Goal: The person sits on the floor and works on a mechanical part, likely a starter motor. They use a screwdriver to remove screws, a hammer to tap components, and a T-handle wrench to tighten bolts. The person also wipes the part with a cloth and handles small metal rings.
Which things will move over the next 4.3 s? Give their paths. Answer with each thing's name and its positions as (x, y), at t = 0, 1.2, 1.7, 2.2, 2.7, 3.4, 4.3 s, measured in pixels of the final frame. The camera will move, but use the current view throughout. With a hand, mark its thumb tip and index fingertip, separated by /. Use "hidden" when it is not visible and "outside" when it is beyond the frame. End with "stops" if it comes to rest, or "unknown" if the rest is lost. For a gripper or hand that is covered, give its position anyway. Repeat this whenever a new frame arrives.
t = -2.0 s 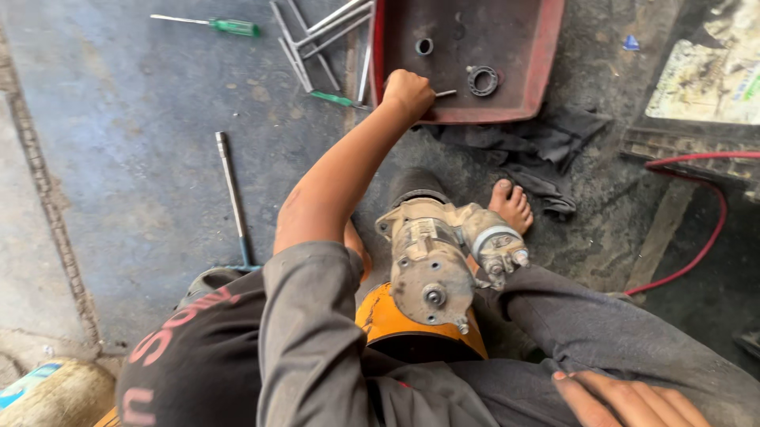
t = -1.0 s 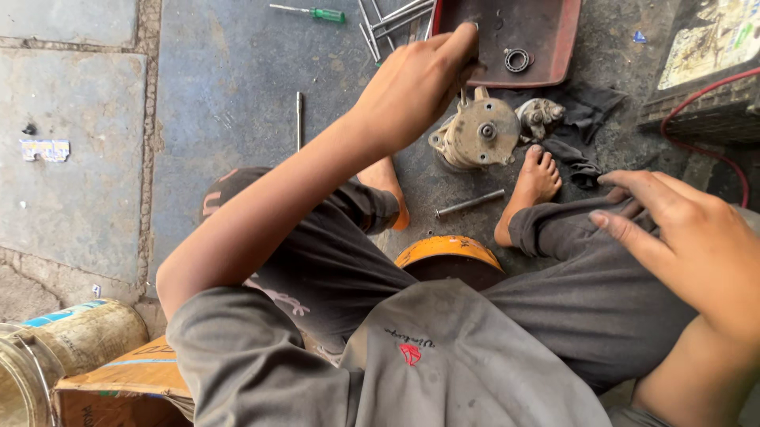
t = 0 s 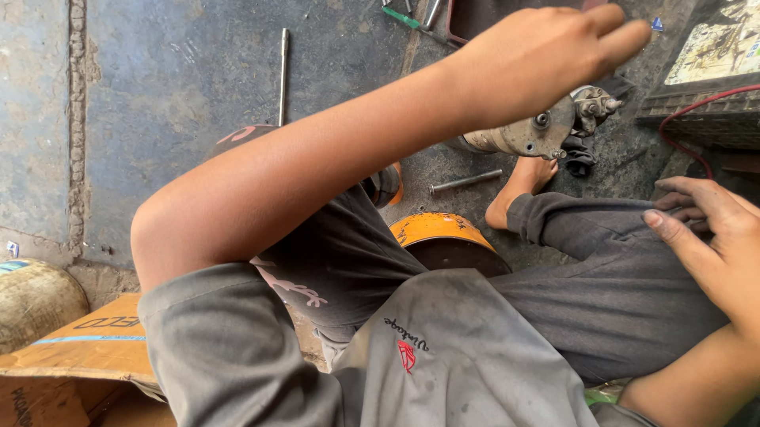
starter motor: (534, 126) (514, 109) (506, 106) (507, 106) (507, 107) (497, 110) (495, 111)
left hand: (602, 64)/(615, 38) (482, 78)/(484, 75) (463, 93)/(477, 77) (479, 74)/(487, 68) (477, 80)/(486, 73) (466, 83)/(479, 71) (465, 84)/(479, 72)
right hand: (648, 211)/(663, 181) (541, 57)/(539, 41) (516, 67)/(518, 54) (517, 74)/(524, 54) (517, 72)/(519, 54) (526, 66)/(530, 67) (513, 66)/(525, 62)

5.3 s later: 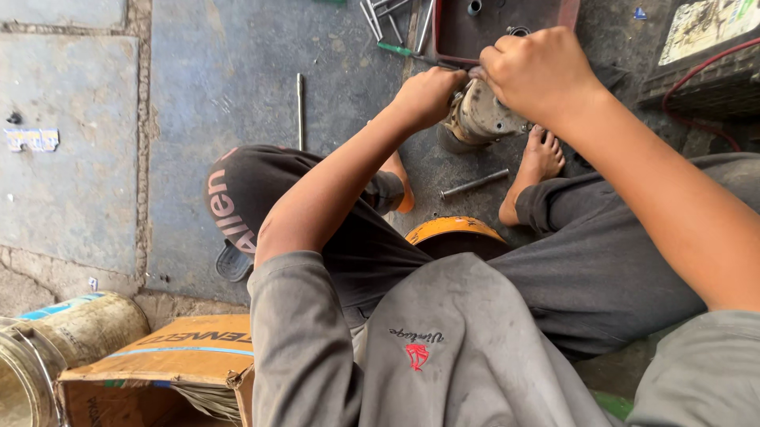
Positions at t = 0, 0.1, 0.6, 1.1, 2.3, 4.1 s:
starter motor: (484, 114) (482, 118) (519, 111) (559, 113) (549, 120) (595, 135)
long steel through bolt: hidden hidden hidden (534, 89) (547, 89) (586, 103)
left hand: (444, 96)/(460, 84) (437, 105)/(456, 94) (477, 89)/(486, 81) (510, 70)/(516, 53) (512, 99)/(511, 95) (551, 72)/(567, 44)
right hand: (483, 73)/(497, 66) (475, 82)/(507, 67) (514, 73)/(534, 74) (586, 68)/(585, 64) (593, 82)/(597, 81) (632, 92)/(651, 109)

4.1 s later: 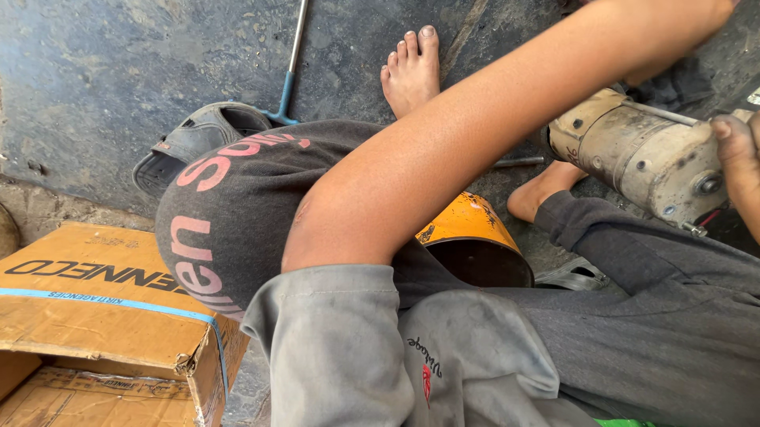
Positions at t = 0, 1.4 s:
starter motor: (647, 154) (628, 123)
left hand: (648, 52)/(691, 26) (608, 66)/(643, 50)
right hand: (719, 131)/(721, 157) (704, 136)/(722, 116)

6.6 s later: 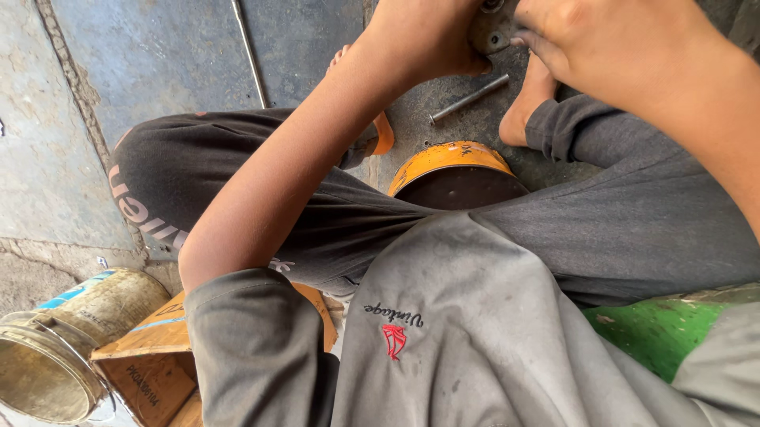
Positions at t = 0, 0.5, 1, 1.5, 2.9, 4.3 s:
starter motor: (496, 26) (496, 23) (552, 23) (572, 17) (561, 22) (655, 60)
long steel through bolt: hidden hidden (544, 27) (567, 34) (552, 27) (652, 51)
right hand: (530, 43)/(543, 22) (544, 59)/(562, 11) (598, 81)/(603, 3) (630, 49)/(626, 15) (618, 33)/(620, 20) (740, 93)/(751, 78)

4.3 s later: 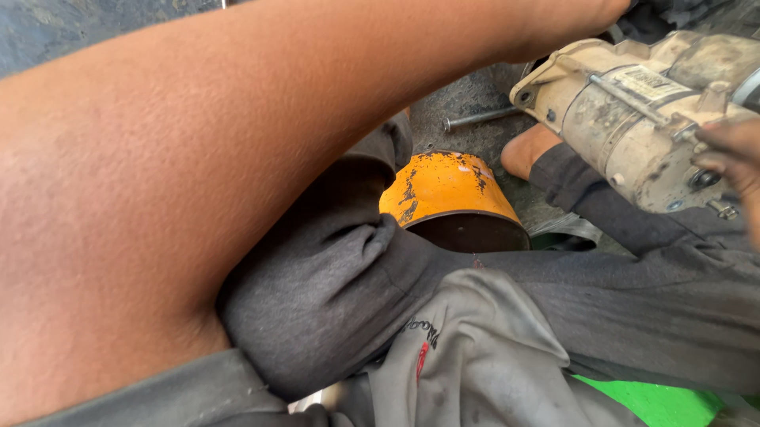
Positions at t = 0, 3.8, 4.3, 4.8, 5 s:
starter motor: (635, 116) (568, 101) (588, 100) (587, 89) (616, 81)
right hand: (680, 175)/(690, 164) (635, 146)/(673, 139) (642, 134)/(680, 130) (657, 122)/(691, 120) (674, 122)/(697, 121)

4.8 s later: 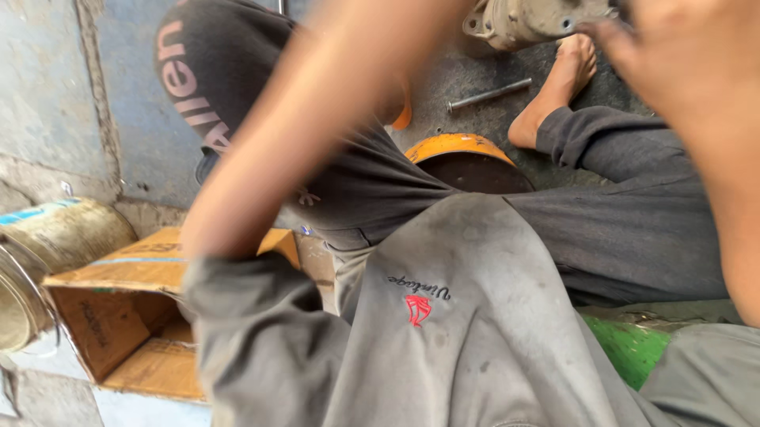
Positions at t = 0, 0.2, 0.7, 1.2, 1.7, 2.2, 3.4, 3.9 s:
starter motor: (528, 19) outside outside outside (571, 23) (551, 25) hidden outside
T-handle wrench with blue handle: (283, 7) (283, 7) (283, 7) (283, 7) outside (291, 30) hidden outside
right hand: (601, 32)/(629, 21) (607, 22)/(626, 14) (589, 18)/outside (614, 37)/(619, 0) (626, 97)/(619, 60) (617, 84)/(598, 48) outside outside

